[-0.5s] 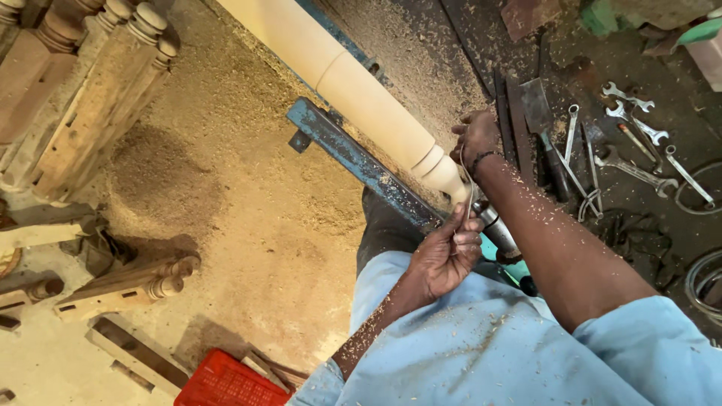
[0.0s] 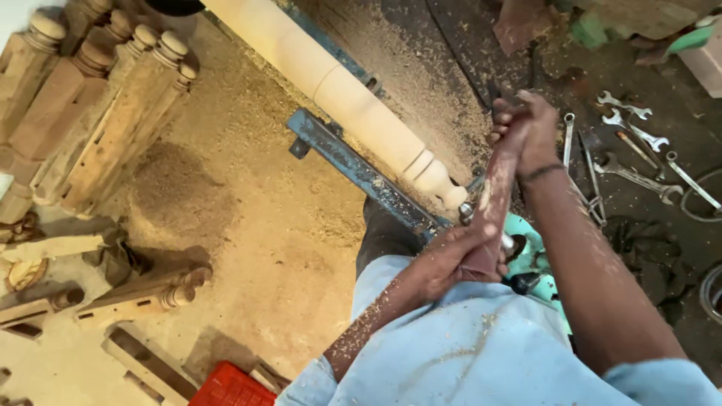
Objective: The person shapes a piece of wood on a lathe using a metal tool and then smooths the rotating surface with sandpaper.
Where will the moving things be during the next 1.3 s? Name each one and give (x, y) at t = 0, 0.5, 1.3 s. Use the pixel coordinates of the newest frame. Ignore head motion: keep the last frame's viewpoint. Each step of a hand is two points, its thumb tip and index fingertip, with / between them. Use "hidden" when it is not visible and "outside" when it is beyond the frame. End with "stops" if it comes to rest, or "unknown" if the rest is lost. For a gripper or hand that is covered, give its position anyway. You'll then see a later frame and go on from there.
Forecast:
reddish-brown sandpaper strip: (495, 197) (474, 184) (429, 212)
left hand: (488, 233)/(497, 245) (447, 218)/(440, 219) (421, 219)/(418, 222)
right hand: (516, 91)/(497, 102) (486, 192)/(510, 155) (433, 209)/(438, 195)

